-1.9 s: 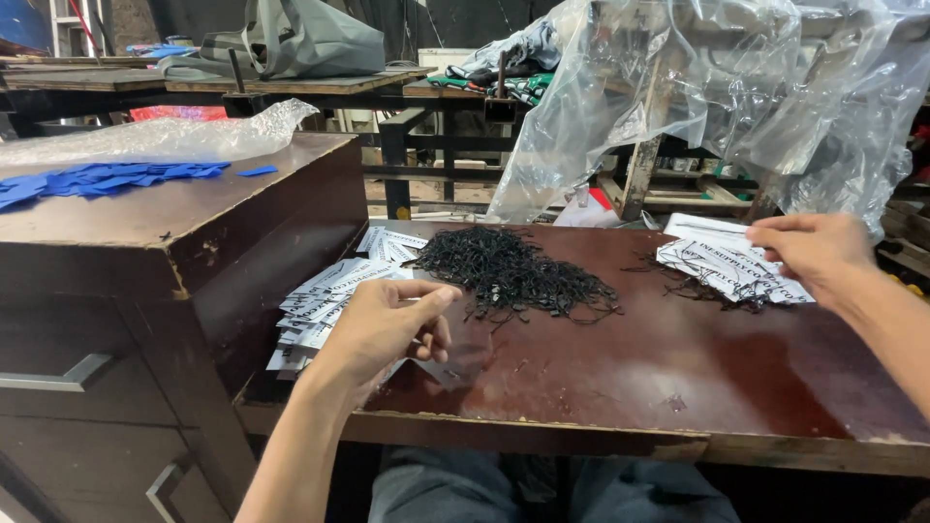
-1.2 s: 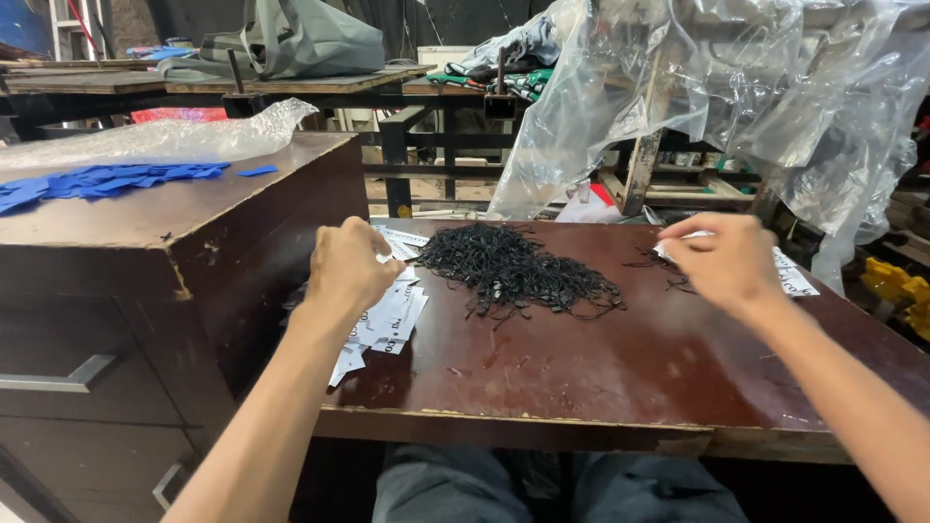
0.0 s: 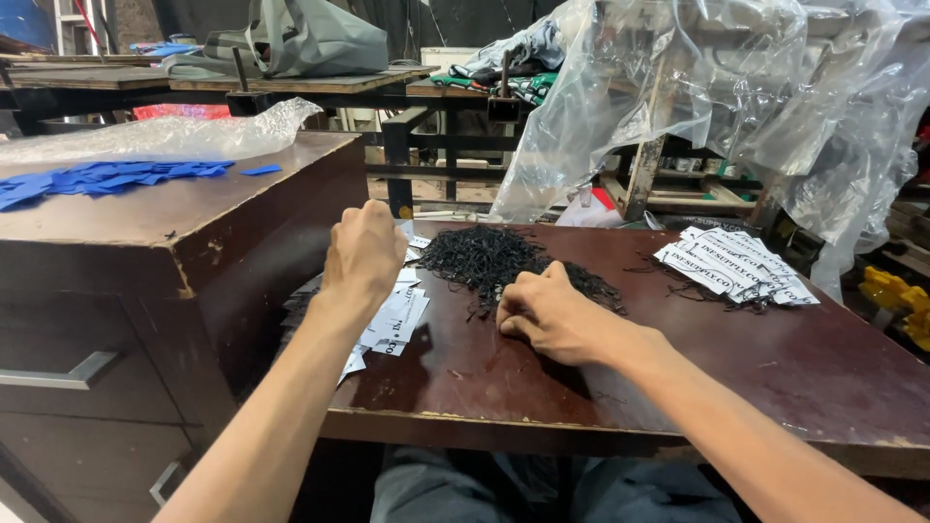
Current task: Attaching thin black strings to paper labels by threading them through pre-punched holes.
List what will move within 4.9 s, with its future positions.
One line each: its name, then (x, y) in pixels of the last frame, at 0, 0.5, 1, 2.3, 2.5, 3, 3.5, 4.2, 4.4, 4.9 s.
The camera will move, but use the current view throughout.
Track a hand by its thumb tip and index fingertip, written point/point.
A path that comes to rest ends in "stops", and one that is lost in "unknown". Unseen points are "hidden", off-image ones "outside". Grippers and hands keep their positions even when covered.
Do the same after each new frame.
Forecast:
white printed paper label: (403, 231) (468, 253) (530, 290) (507, 350) (508, 338) (500, 328) (486, 308) (465, 310) (462, 306) (450, 303)
thin black string: hidden (559, 300) (553, 296) (535, 314) (529, 299) (513, 303) (502, 285) (474, 281) (476, 276) (464, 275)
left hand: (386, 238)/(389, 252) (465, 265)/(468, 268) (540, 305)/(529, 276) (533, 329)/(526, 302) (521, 312)/(515, 301) (498, 303)/(500, 277) (488, 283)/(487, 256) (466, 278)/(468, 256) (469, 274)/(475, 250) (454, 271)/(454, 246)
right hand: (505, 326)/(508, 330) (571, 282)/(565, 291) (550, 297)/(563, 270) (526, 309)/(524, 303) (536, 290)/(535, 288) (541, 316)/(538, 308) (543, 318)/(537, 310) (528, 319)/(513, 302) (515, 317)/(500, 296) (512, 326)/(504, 314)

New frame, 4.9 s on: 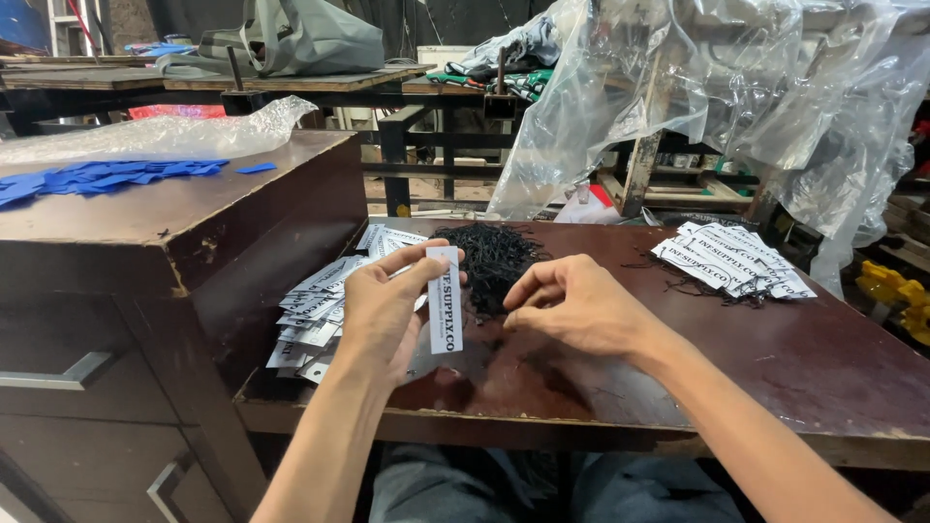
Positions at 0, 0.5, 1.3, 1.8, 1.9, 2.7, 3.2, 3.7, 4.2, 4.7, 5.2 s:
white printed paper label: (445, 299) (432, 299) (411, 298) (422, 304) (416, 307) (435, 300) (440, 293) (430, 294) (443, 300) (448, 297) (436, 288)
thin black string: (459, 272) (450, 273) (430, 270) (440, 278) (435, 281) (457, 278) (461, 271) (450, 292) (462, 292) (464, 283) (461, 301)
pile of black strings: (498, 257) (493, 252) (494, 262) (491, 249) (491, 249) (502, 264) (507, 267) (498, 260) (502, 265) (523, 260) (523, 260)
left hand: (448, 267)/(448, 242) (451, 259)/(441, 240) (420, 254)/(414, 237) (441, 261)/(434, 243) (431, 262)/(427, 247) (459, 258)/(453, 241) (456, 246)/(453, 227) (441, 248)/(438, 229) (457, 254)/(452, 237) (466, 255)/(456, 237) (450, 242)/(443, 226)
right hand: (507, 322)/(500, 310) (482, 304)/(479, 280) (528, 290)/(530, 265) (465, 300)/(458, 291) (478, 292)/(468, 282) (537, 267)/(536, 262) (553, 276)/(548, 272) (510, 296)/(505, 298) (528, 271)/(523, 259) (443, 299)/(447, 304) (456, 347)/(456, 350)

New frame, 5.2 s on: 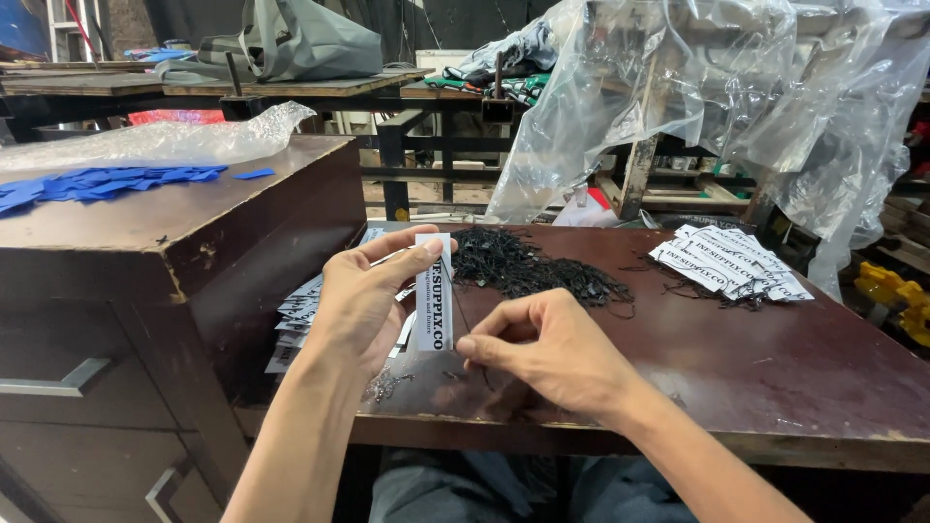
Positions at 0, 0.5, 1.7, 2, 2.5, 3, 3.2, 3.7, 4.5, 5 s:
white printed paper label: (433, 292) (431, 278) (574, 259) (716, 218) (705, 243) hidden hidden hidden hidden hidden
thin black string: (458, 305) (462, 329) hidden hidden hidden hidden hidden hidden hidden hidden
left hand: (447, 247)/(440, 230) (428, 233)/(423, 217) (464, 265)/(453, 262) (446, 285)/(449, 286) (418, 278)/(423, 282) (460, 344)/(467, 336) (456, 341)/(467, 341) (407, 271)/(403, 264) (360, 290)/(360, 264) (345, 262)/(360, 266)
right hand: (453, 351)/(453, 354) (459, 369)/(470, 390) (596, 272)/(592, 272) (736, 225)/(740, 229) (702, 226)/(706, 232) (553, 317)/(547, 317) (513, 338)/(507, 333) (499, 325)/(493, 324) (482, 343)/(474, 337) (490, 322)/(496, 331)

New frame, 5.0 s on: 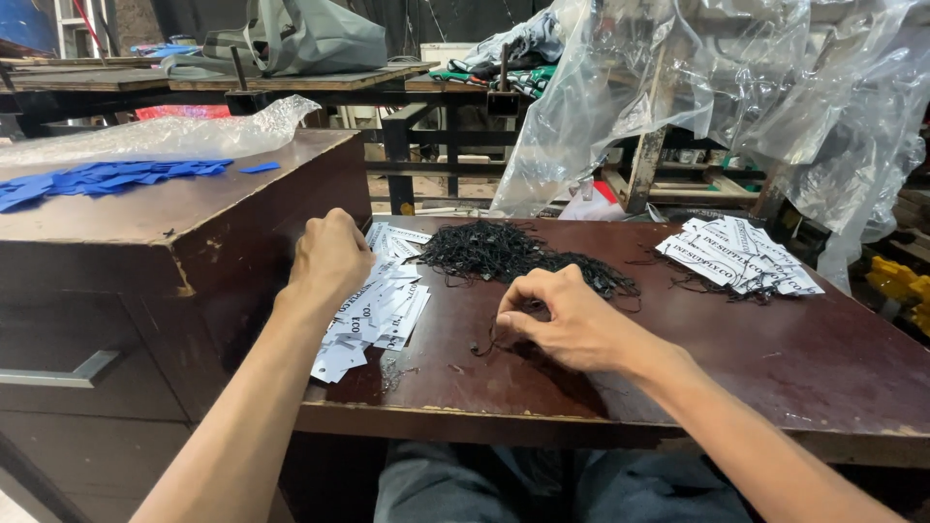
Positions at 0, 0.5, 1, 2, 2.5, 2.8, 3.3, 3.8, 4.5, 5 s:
white printed paper label: hidden hidden hidden (361, 260) (437, 239) (445, 251) (451, 263) (471, 290) (446, 293) (448, 298)
left hand: (353, 256)/(369, 261) (349, 260)/(360, 248) (403, 253)/(384, 233) (413, 260)/(395, 217) (444, 265)/(433, 221) (452, 280)/(444, 239) (460, 288)/(445, 254) (489, 308)/(471, 291) (458, 302)/(440, 282) (453, 310)/(432, 276)
right hand: (499, 317)/(505, 326) (489, 332)/(491, 334) (574, 304)/(571, 302) (496, 300)/(495, 300) (544, 289)/(535, 287) (517, 302)/(512, 296) (496, 321)/(508, 323) (502, 312)/(503, 323) (496, 304)/(495, 303) (480, 301)/(479, 307)

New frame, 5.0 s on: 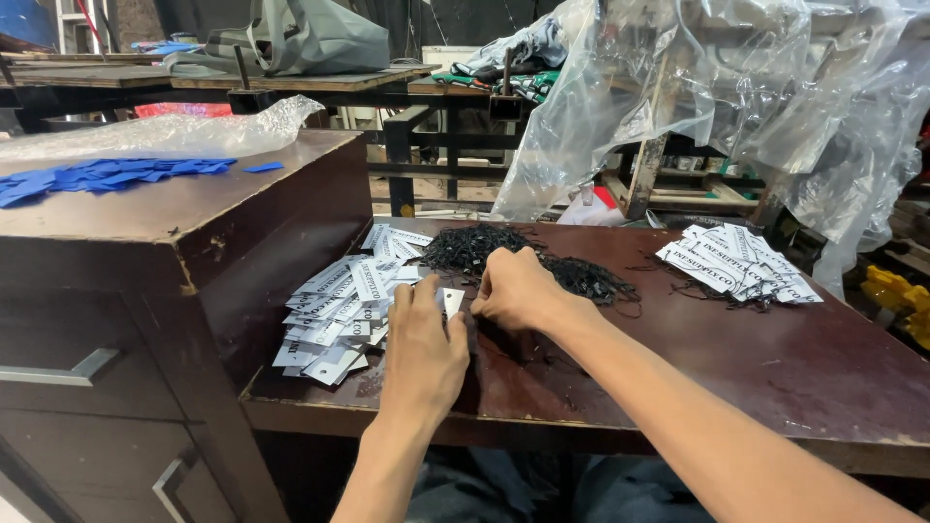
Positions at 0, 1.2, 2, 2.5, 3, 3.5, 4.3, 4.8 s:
white printed paper label: (449, 302) (520, 296) (516, 308) (503, 346) (521, 322) (500, 300) (474, 277) (506, 290)
thin black string: (474, 318) (526, 306) (525, 301) (521, 315) (515, 287) (509, 287) (513, 296) (502, 283)
left hand: (454, 315)/(434, 280) (516, 311)/(513, 293) (531, 323)/(521, 296) (518, 317)/(507, 297) (510, 309)/(504, 300) (483, 288)/(466, 258) (452, 267)/(432, 242) (492, 271)/(482, 236)
right hand: (480, 306)/(480, 311) (522, 306)/(552, 305) (523, 295)/(537, 285) (519, 307)/(515, 288) (526, 280)/(526, 270) (545, 287)/(543, 272) (590, 331)/(582, 327) (528, 301)/(517, 281)

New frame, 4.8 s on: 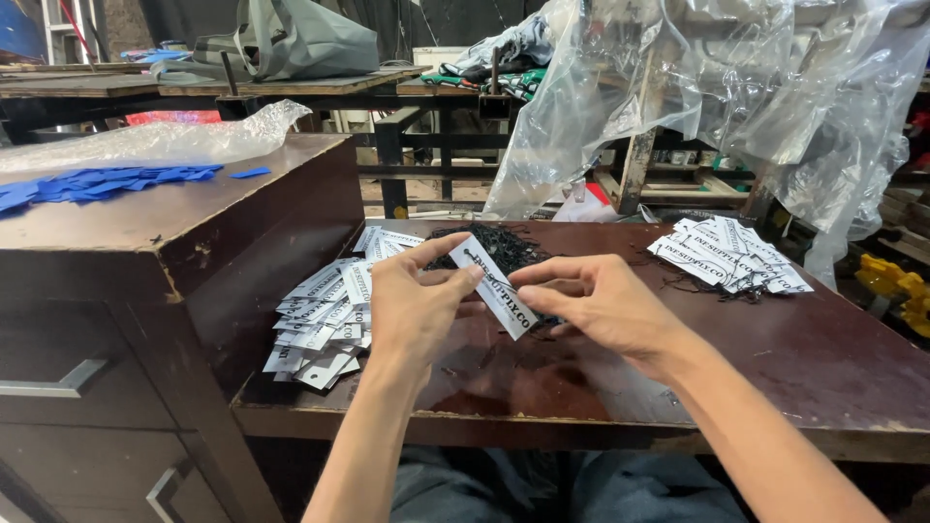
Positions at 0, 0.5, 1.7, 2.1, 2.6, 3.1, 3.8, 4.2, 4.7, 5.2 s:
white printed paper label: (494, 286) (580, 245) hidden hidden hidden hidden hidden hidden hidden hidden
white printed paper label: hidden hidden hidden hidden hidden (405, 320) (427, 261) (455, 305) (455, 312) (461, 310)
left hand: (479, 267)/(469, 233) (464, 292)/(457, 272) (360, 284)/(350, 270) (340, 281)/(346, 277) (331, 274)/(348, 272) (398, 267)/(381, 242) (425, 282)/(387, 241) (451, 296)/(449, 273) stops
right hand: (515, 296)/(505, 277) (607, 273)/(610, 263) (669, 266)/(663, 267) (609, 293)/(603, 279) (637, 293)/(622, 282) (525, 289)/(516, 282) (547, 304)/(550, 309) (545, 283)/(543, 280) (504, 317)/(498, 314) (500, 277)/(502, 280)

